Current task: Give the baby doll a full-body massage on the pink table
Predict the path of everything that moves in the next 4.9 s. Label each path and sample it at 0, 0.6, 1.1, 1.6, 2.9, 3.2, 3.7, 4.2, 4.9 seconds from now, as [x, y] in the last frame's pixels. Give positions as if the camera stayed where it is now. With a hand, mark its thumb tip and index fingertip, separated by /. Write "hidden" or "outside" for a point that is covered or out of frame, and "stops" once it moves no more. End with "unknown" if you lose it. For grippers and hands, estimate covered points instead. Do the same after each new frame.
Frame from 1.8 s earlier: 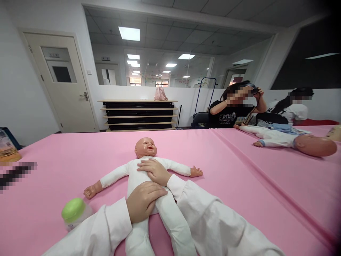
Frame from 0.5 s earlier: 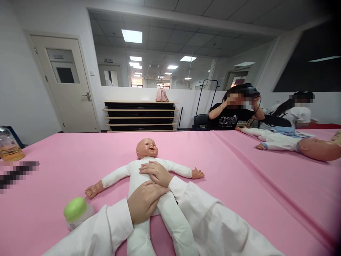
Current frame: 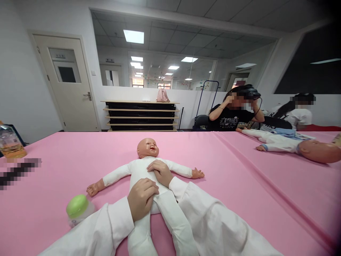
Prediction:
left hand: [152, 191]/[160, 194] [152, 192]/[162, 193] [157, 199]/[172, 194] [157, 200]/[170, 199] [155, 199]/[169, 197] [155, 195]/[167, 192] [157, 199]/[171, 196] [151, 190]/[157, 196] [151, 191]/[160, 192]
right hand: [155, 169]/[147, 172] [154, 167]/[146, 167] [147, 170]/[138, 167] [145, 177]/[136, 183] [151, 173]/[141, 177] [153, 167]/[145, 165] [151, 172]/[140, 174] [154, 170]/[146, 172] [157, 166]/[149, 165]

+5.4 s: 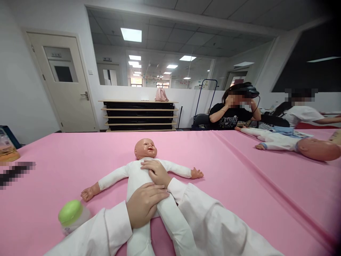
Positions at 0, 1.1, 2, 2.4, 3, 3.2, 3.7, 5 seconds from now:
left hand: [155, 201]/[170, 196] [150, 196]/[160, 197] [153, 203]/[169, 200] [150, 197]/[160, 199] [149, 195]/[161, 192] [148, 195]/[158, 197] [151, 197]/[163, 195] [150, 198]/[164, 193]
right hand: [150, 170]/[140, 170] [153, 169]/[145, 169] [150, 175]/[138, 178] [155, 169]/[147, 170] [153, 167]/[145, 165] [156, 167]/[149, 169] [151, 170]/[140, 167] [152, 168]/[142, 166]

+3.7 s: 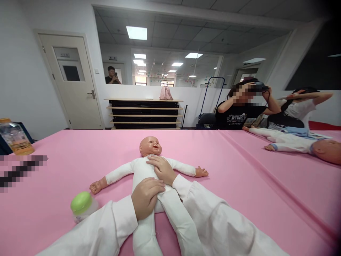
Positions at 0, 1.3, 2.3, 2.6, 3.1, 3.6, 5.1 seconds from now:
left hand: [156, 193]/[168, 192] [155, 194]/[169, 190] [155, 195]/[167, 198] [155, 196]/[171, 190] [154, 195]/[167, 199] [154, 191]/[163, 182] [133, 163]/[130, 159]
right hand: [156, 167]/[145, 164] [157, 166]/[146, 164] [156, 172]/[146, 177] [155, 168]/[144, 166] [156, 172]/[146, 176] [157, 167]/[151, 161] [174, 163]/[175, 160]

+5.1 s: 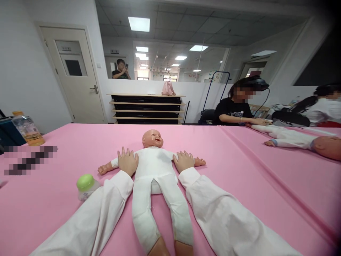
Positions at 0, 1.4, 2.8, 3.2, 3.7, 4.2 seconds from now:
left hand: [136, 154]/[134, 151] [134, 155]/[134, 153] [134, 154]/[132, 155] [144, 157]/[147, 151] [138, 155]/[139, 149] [138, 155]/[138, 151]
right hand: [174, 155]/[175, 153] [173, 155]/[172, 153] [171, 155]/[174, 155] [165, 160]/[160, 152] [171, 156]/[169, 149] [170, 155]/[168, 151]

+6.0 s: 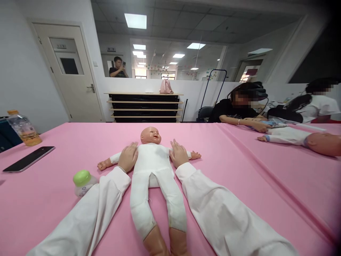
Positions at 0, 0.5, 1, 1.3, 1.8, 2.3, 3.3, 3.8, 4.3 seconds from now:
baby doll in white bodysuit: [152, 169] [152, 168] [151, 166] [153, 167] [153, 161] stops
left hand: [137, 151]/[137, 145] [133, 152]/[132, 150] [145, 181]/[146, 165] [149, 207]/[158, 190] [144, 189]/[155, 181] [138, 206]/[149, 209] [148, 204]/[156, 197] [146, 194]/[152, 180] [149, 218]/[156, 213]
right hand: [170, 151]/[170, 142] [173, 153]/[173, 150] [163, 178]/[157, 164] [168, 216]/[157, 187] [167, 212]/[154, 200] unknown

